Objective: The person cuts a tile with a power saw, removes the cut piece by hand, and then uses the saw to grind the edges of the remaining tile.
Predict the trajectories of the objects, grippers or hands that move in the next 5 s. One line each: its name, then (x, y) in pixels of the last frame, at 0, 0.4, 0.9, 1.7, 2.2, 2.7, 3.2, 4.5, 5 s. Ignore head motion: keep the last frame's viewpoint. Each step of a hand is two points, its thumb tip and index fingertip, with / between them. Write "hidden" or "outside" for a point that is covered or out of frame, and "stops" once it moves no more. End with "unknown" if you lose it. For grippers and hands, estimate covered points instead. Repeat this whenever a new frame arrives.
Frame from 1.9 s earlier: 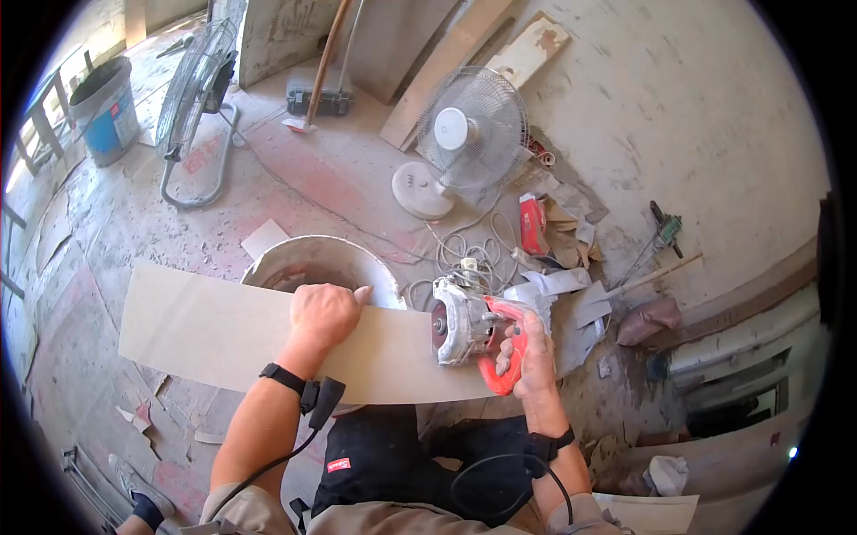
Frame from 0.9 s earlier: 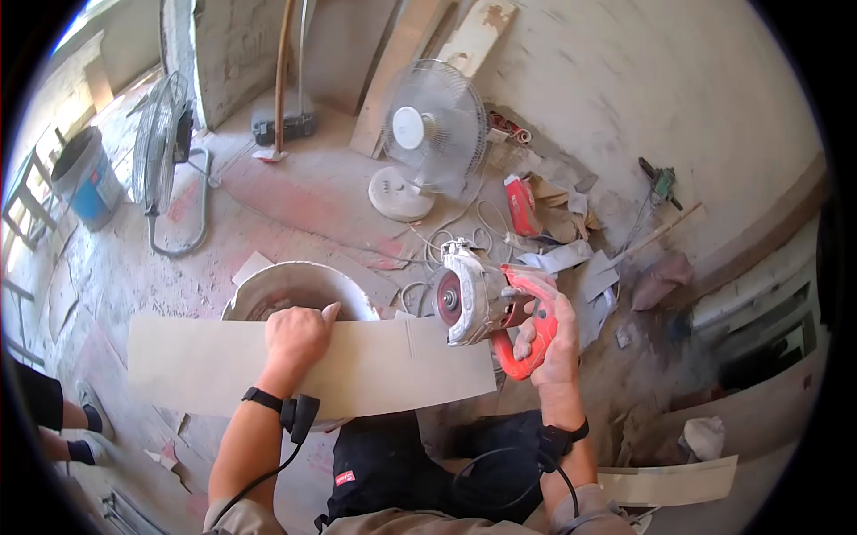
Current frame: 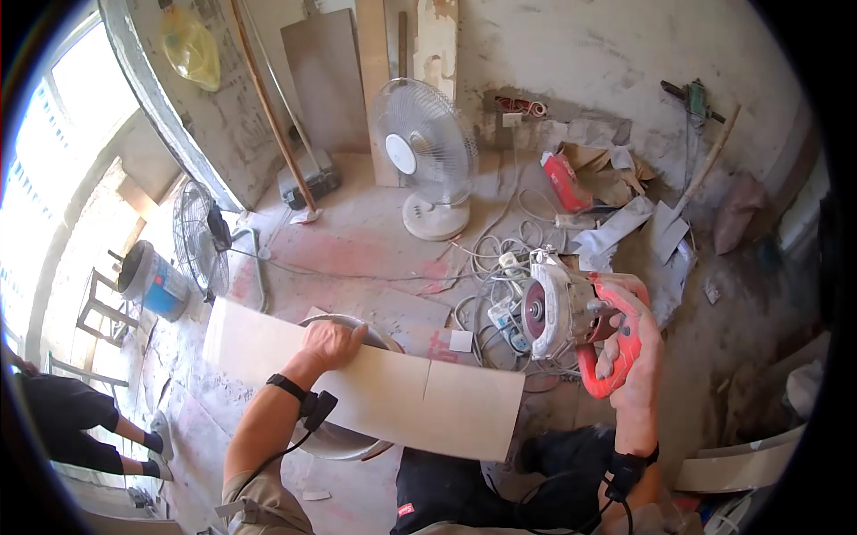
power saw with red handle: (578, 318) (564, 337) (532, 359) (482, 381) (452, 379) (448, 387) (446, 386) (442, 386) (447, 393)
left hand: (359, 336)/(354, 336) (388, 337)/(380, 339) (344, 355)/(338, 350) (418, 454)/(425, 447) (420, 429)/(425, 420) stops
right hand: (651, 311)/(614, 294) (650, 341)/(608, 319) (625, 355)/(580, 330) (534, 331)/(491, 340) (475, 349)/(462, 358) (469, 352)/(472, 364) (469, 353)/(470, 363) (465, 352)/(467, 358) (471, 358)/(471, 362)

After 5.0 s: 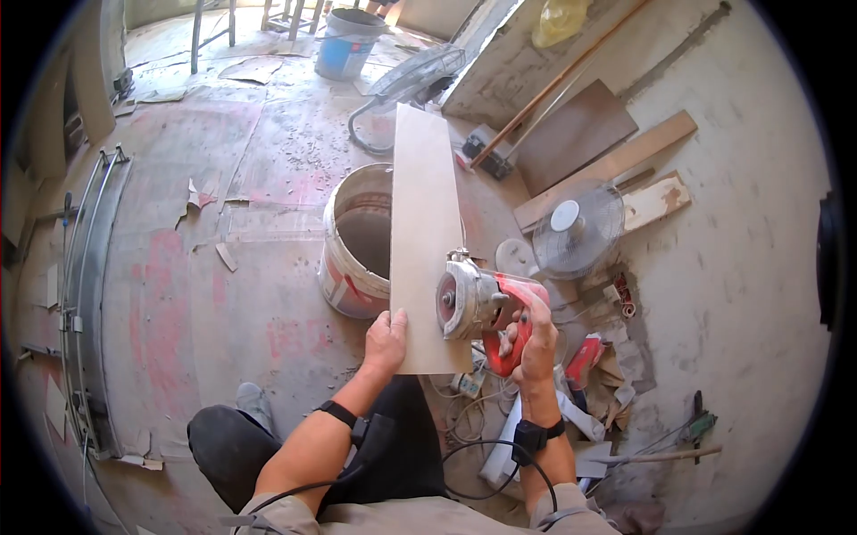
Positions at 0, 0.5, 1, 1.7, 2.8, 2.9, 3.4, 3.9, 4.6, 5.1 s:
power saw with red handle: (487, 306) (486, 312) (486, 320) (491, 334) (508, 340) (511, 330) (505, 293) (500, 285) (500, 293) (501, 297)
long beige tile: (427, 235) (426, 234) (424, 234) (428, 233) (438, 219) (439, 213) (439, 215) (440, 223) stops
left hand: (401, 311)/(401, 320) (399, 310)/(400, 318) (399, 308)/(400, 318) (403, 306)/(403, 316) (412, 289)/(410, 299) (414, 284)/(411, 294) (414, 289)/(411, 298) (417, 300)/(415, 309) stops
right hand: (540, 301)/(519, 311) (541, 310)/(518, 318) (542, 322)/(519, 325) (552, 334)/(527, 343) (570, 341)/(540, 331) (572, 331)/(541, 325) (561, 288)/(536, 294) (554, 283)/(530, 292) (553, 290)/(530, 299) (554, 291)/(531, 301)

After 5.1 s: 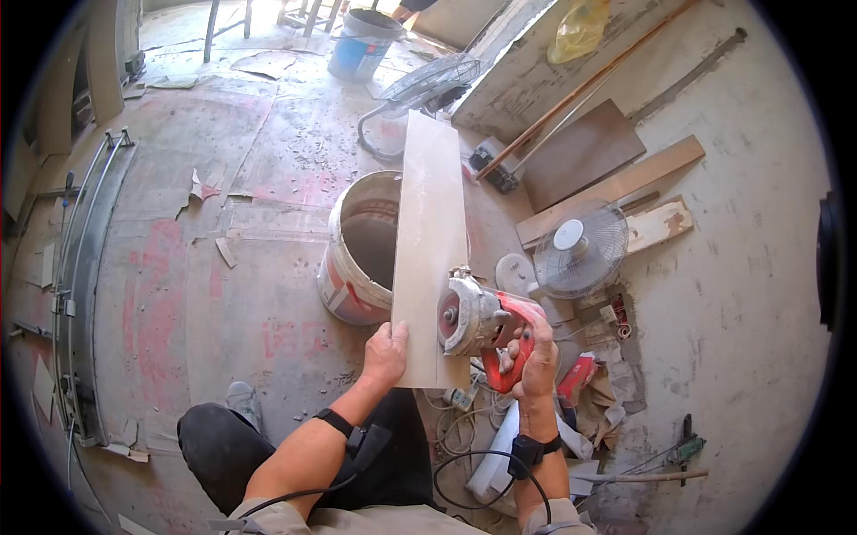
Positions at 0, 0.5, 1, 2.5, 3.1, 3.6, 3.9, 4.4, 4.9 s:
power saw with red handle: (489, 322) (489, 325) (488, 328) (492, 347) (494, 348) (495, 352) (497, 354) stops
left hand: (404, 324)/(402, 331) (405, 324)/(403, 332) (406, 324)/(404, 332) (407, 319)/(402, 329) (408, 314)/(405, 326) (407, 313)/(403, 324) stops
right hand: (545, 319)/(521, 328) (545, 318)/(521, 331) (544, 319)/(519, 331) (553, 337)/(529, 350) (553, 339)/(528, 354) (557, 344)/(531, 358) stops

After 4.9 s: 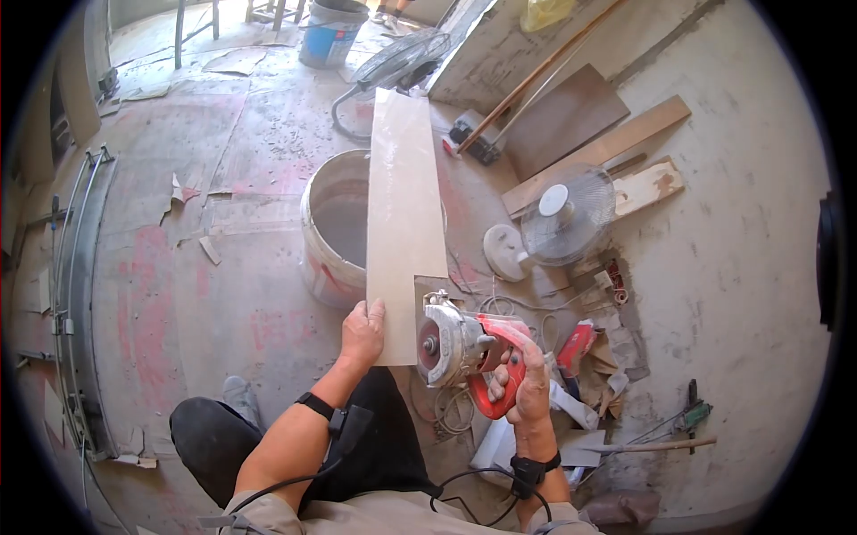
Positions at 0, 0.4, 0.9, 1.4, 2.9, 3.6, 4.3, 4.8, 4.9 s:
power saw with red handle: (470, 350) (474, 351) (494, 358) (486, 360) (542, 262) (478, 241) (492, 227) (480, 244) (478, 245)
long beige tile: (406, 223) (406, 221) (397, 209) (380, 209) (386, 156) (394, 160) (396, 164) stops
left hand: (379, 300)/(376, 311) (379, 297)/(376, 306) (360, 287)/(363, 295) (345, 290)/(328, 308) (383, 164)/(378, 163) (390, 169)/(394, 184) stops
right hand: (535, 340)/(508, 352) (533, 342)/(507, 355) (541, 360)/(513, 356) (521, 361)/(501, 352) (592, 289)/(566, 284) (508, 258)/(482, 257) (515, 241)/(501, 243) (511, 266)/(490, 256) (508, 266)/(485, 257)

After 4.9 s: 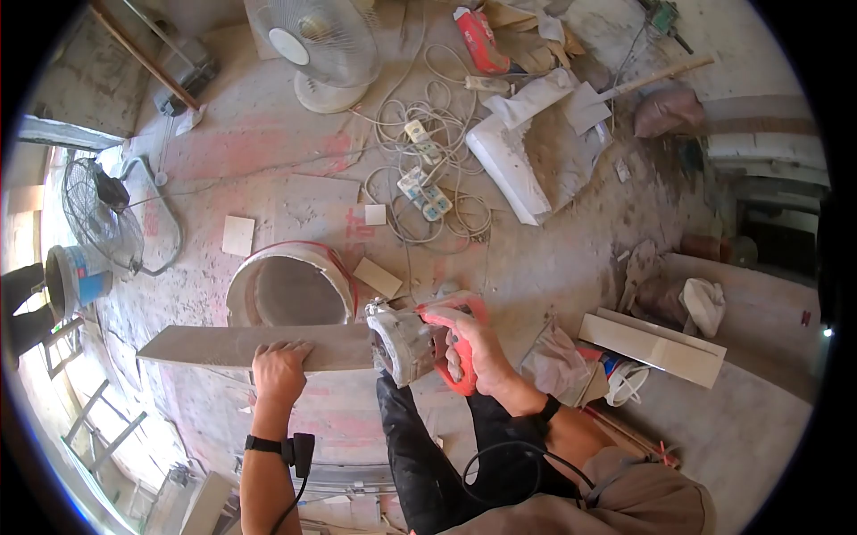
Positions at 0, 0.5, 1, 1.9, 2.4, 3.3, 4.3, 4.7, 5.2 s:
power saw with red handle: (424, 341) (424, 339) (425, 337) (514, 304) (516, 314) (451, 331) (433, 346) (442, 344) (502, 308)
long beige tile: (285, 348) (286, 347) (286, 348) (287, 341) (284, 326) (286, 328) (295, 325) (290, 329) (288, 329)
left hand: (297, 359)/(309, 347) (299, 359)/(310, 346) (299, 359)/(310, 346) (292, 350)/(304, 344) (300, 330)/(300, 310) (393, 391)/(389, 391) (408, 381)/(407, 378) (409, 382)/(408, 380) (378, 380)/(350, 383)
right hand: (459, 317)/(431, 317) (450, 316)/(444, 315) (449, 316)/(447, 315) (566, 279)/(533, 278) (573, 295)/(540, 292) (477, 328)/(479, 338) (460, 340)/(463, 347) (465, 339)/(467, 347) (518, 309)/(517, 320)

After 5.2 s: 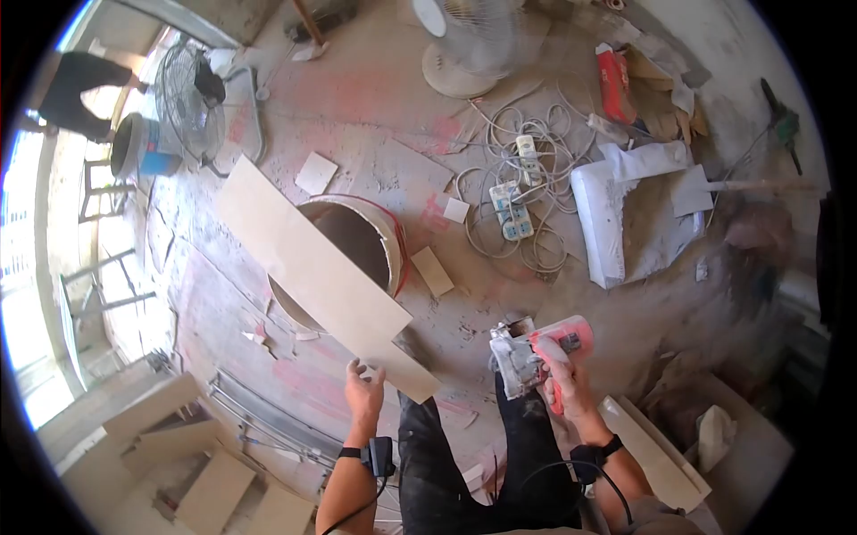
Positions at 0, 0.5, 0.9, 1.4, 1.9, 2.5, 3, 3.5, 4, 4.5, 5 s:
power saw with red handle: (538, 356) (564, 360) (566, 361) (554, 363) (558, 372) (577, 381) (536, 348) (478, 346) (484, 339) (482, 332) (482, 322)
long beige tile: (320, 281) (331, 287) (331, 286) (332, 285) (309, 299) (326, 284) (328, 285) (307, 281) (313, 282) stops
left hand: (383, 370)/(354, 360) (397, 363)/(356, 356) (366, 317)/(323, 318) (363, 309)/(374, 277) (336, 312)/(332, 309) (327, 292)/(332, 290) (331, 300)/(343, 292) (331, 285)/(342, 280) (326, 293)/(342, 283) (333, 293)/(341, 285) (326, 292)/(343, 282)
right hand: (554, 364)/(547, 374) (584, 357)/(569, 350) (591, 360)/(572, 350) (584, 364)/(567, 353) (603, 378)/(586, 362) (631, 409)/(605, 409) (600, 383)/(573, 387) (536, 395)/(507, 393) (523, 396)/(499, 386) (515, 392)/(488, 380) (509, 387)/(485, 370)

